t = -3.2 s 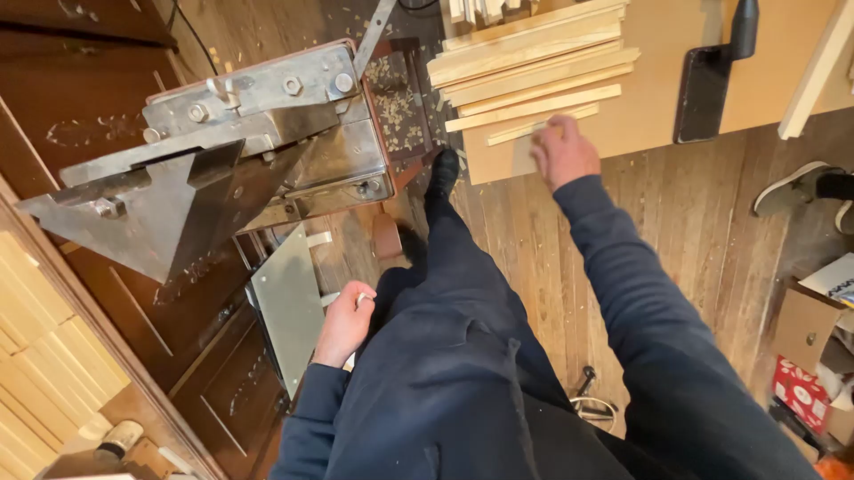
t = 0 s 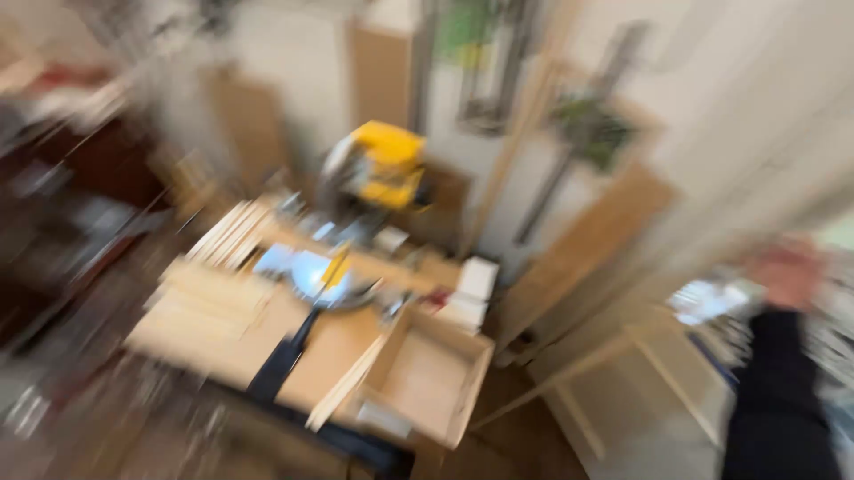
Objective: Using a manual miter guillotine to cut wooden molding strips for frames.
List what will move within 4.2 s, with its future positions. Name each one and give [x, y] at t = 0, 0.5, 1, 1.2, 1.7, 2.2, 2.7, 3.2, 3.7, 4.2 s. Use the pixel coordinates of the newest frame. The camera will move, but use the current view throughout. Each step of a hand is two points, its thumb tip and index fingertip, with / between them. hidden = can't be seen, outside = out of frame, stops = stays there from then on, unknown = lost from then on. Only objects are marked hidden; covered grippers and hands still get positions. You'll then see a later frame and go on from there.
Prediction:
long thin wooden molding strip: hidden hidden hidden [305, 212] [180, 263] [186, 325] [28, 351] [21, 320] [56, 328] [1, 300]
short mitered wooden strip: [269, 222] [269, 222] [269, 222] [269, 222] [269, 222] [269, 222] [269, 222] [269, 222] [269, 222] [242, 261]
small wooden offcut: hidden hidden [232, 465] [102, 406] hidden hidden hidden hidden hidden hidden
right hand: [739, 228]/[706, 220] [515, 112]/[498, 129] [412, 155]/[415, 165] [308, 223]/[320, 234] [254, 290]/[268, 304] [288, 373]/[299, 371] [196, 382]/[211, 378] [148, 325]/[162, 333] [207, 365]/[222, 353] [176, 260]/[180, 253]

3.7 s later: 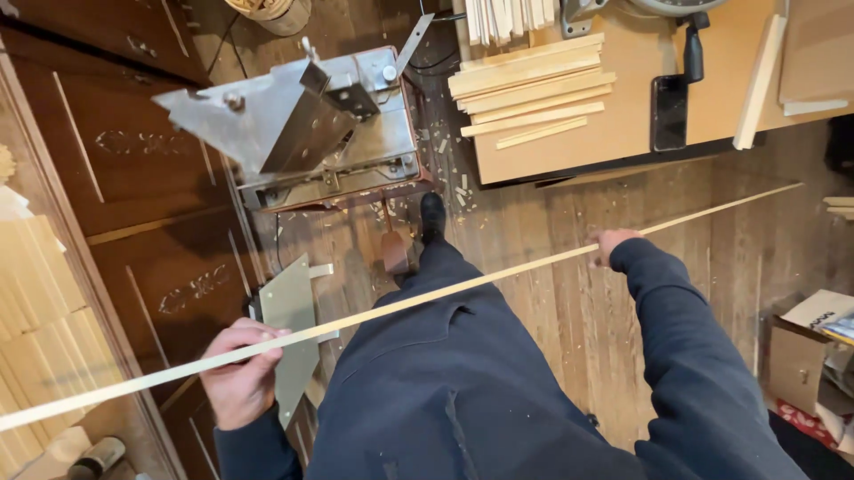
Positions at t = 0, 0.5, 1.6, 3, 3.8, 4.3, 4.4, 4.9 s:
long thin wooden molding strip: [474, 283] [484, 271] [495, 262] [449, 272] [360, 303] [301, 308] [307, 294] [447, 259]
short mitered wooden strip: [532, 119] [539, 121] [543, 132] [472, 172] [286, 264] [165, 295] [181, 284] [180, 303]
left hand: [276, 349]/[265, 343] [305, 341]/[294, 333] [307, 334]/[296, 326] [321, 312]/[315, 308] [174, 319]/[150, 312] [166, 328]/[175, 315] [159, 334]/[169, 324] [223, 320]/[223, 314]
right hand: [596, 258]/[591, 240] [553, 142]/[553, 132] [564, 147]/[567, 144] [501, 205]/[501, 198] [322, 282]/[321, 276] [220, 309]/[236, 304] [231, 303]/[241, 298] [283, 304]/[275, 293]

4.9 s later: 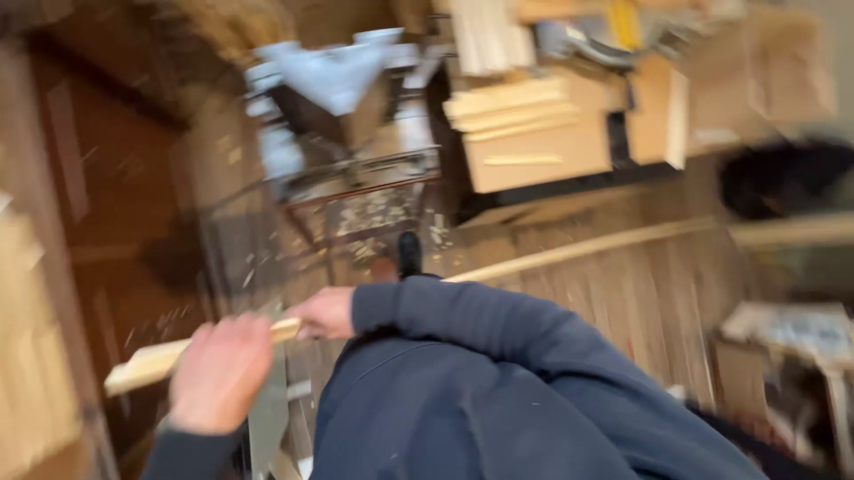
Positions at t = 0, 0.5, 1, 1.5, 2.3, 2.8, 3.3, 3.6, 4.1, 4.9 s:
long thin wooden molding strip: [460, 277] [477, 266] [421, 251] [389, 162] [401, 151] [407, 158] [397, 156] [398, 146] [394, 146] [390, 141]
short mitered wooden strip: [200, 344] [205, 338] [176, 297] [178, 197] [167, 193] [164, 182] [155, 187] [166, 195] [171, 196] [154, 193]
left hand: [256, 351]/[255, 345] [207, 337]/[214, 321] [163, 307]/[166, 286] [150, 211]/[155, 197] [135, 202]/[146, 193] [118, 193]/[134, 180] [117, 198]/[134, 184] [130, 209]/[145, 194] [133, 210]/[149, 195] [115, 204]/[130, 192]
right hand: [302, 340]/[291, 331] [415, 293]/[414, 291] [418, 257]/[430, 251] [409, 171]/[421, 166] [389, 155]/[400, 156] [386, 154]/[399, 157] [383, 156]/[392, 159] [383, 148]/[391, 150] [384, 153]/[393, 155] [381, 147]/[388, 146]

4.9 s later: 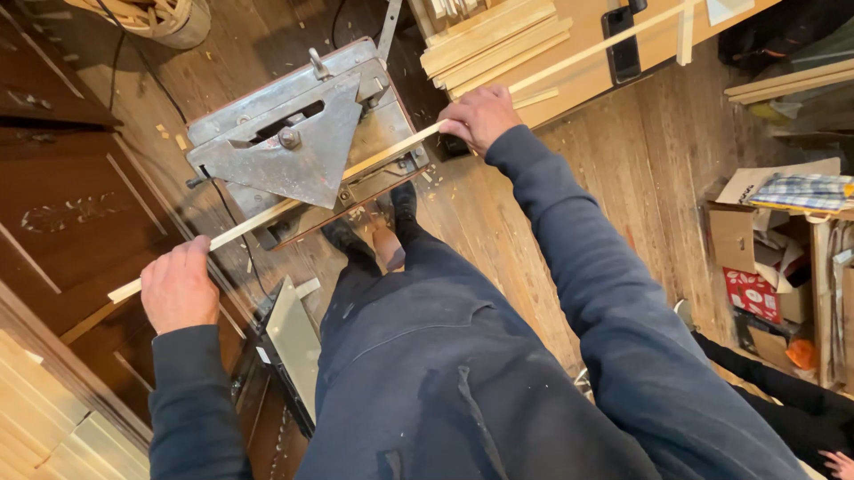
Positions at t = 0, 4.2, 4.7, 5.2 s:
long thin wooden molding strip: [454, 121] [483, 269] [496, 225] [433, 256]
short mitered wooden strip: [227, 237] hidden hidden outside
right hand: [442, 127]/[446, 123] [376, 372]/[364, 335] [408, 305]/[405, 271] [530, 203]/[547, 178]

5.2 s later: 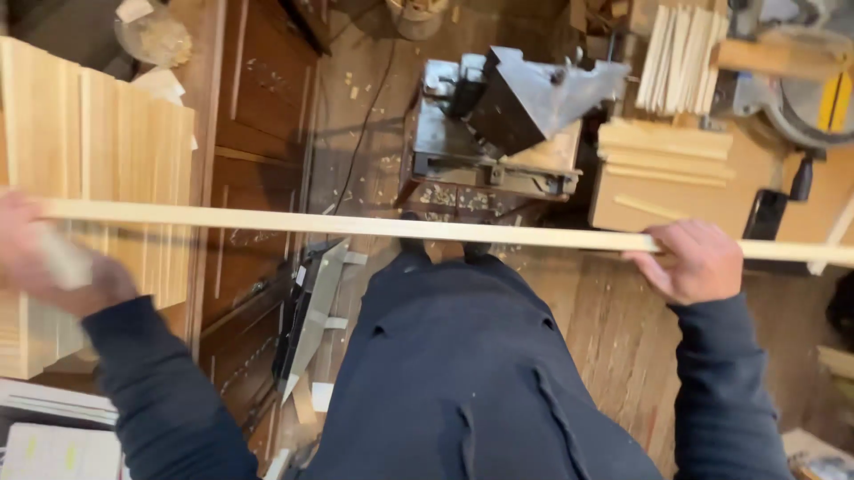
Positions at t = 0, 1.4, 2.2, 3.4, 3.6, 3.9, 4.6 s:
long thin wooden molding strip: [534, 237] [570, 160] [458, 146] [470, 150] [468, 149] [447, 138] [432, 145]
short mitered wooden strip: [64, 256] [320, 118] [269, 105] hidden hidden hidden hidden
left hand: [62, 235]/[68, 217] [327, 156]/[332, 141] [279, 136]/[283, 115] [330, 140]/[337, 137] [333, 142]/[338, 141] [342, 140]/[341, 140] [261, 151]/[247, 133]
right hand: [620, 250]/[645, 236] [658, 171]/[673, 176] [481, 161]/[484, 135] [486, 161]/[491, 147] [491, 160]/[491, 140] [390, 184]/[389, 144] [378, 156]/[374, 136]

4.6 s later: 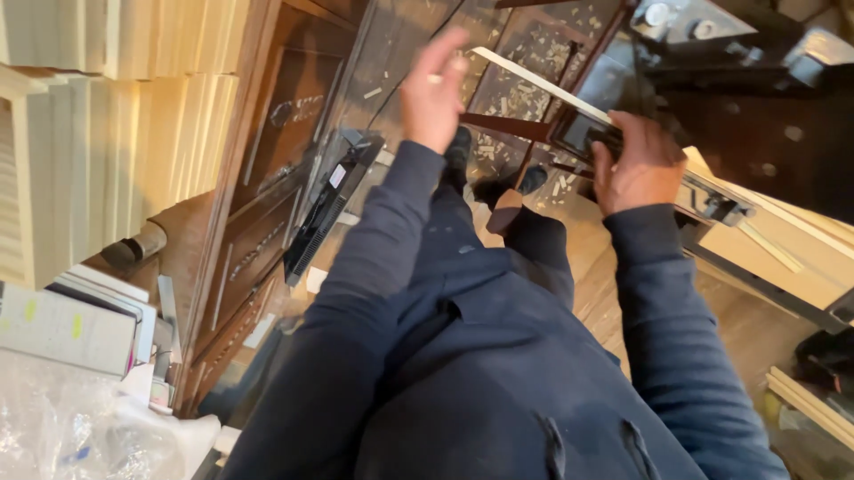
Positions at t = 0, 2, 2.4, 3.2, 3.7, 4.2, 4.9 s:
long thin wooden molding strip: [694, 177] hidden [712, 169] outside outside outside outside
left hand: [449, 59]/[443, 23] [387, 117]/[412, 97] [440, 114]/[445, 117] [550, 68]/[560, 59] [617, 102]/[614, 101] [609, 99]/[607, 99] [618, 104]/[621, 100]
right hand: [600, 144]/[615, 120] [695, 75]/[715, 62] [637, 121]/[648, 109] [674, 148]/[698, 126] [677, 148]/[700, 125] outside [809, 216]/[831, 201]

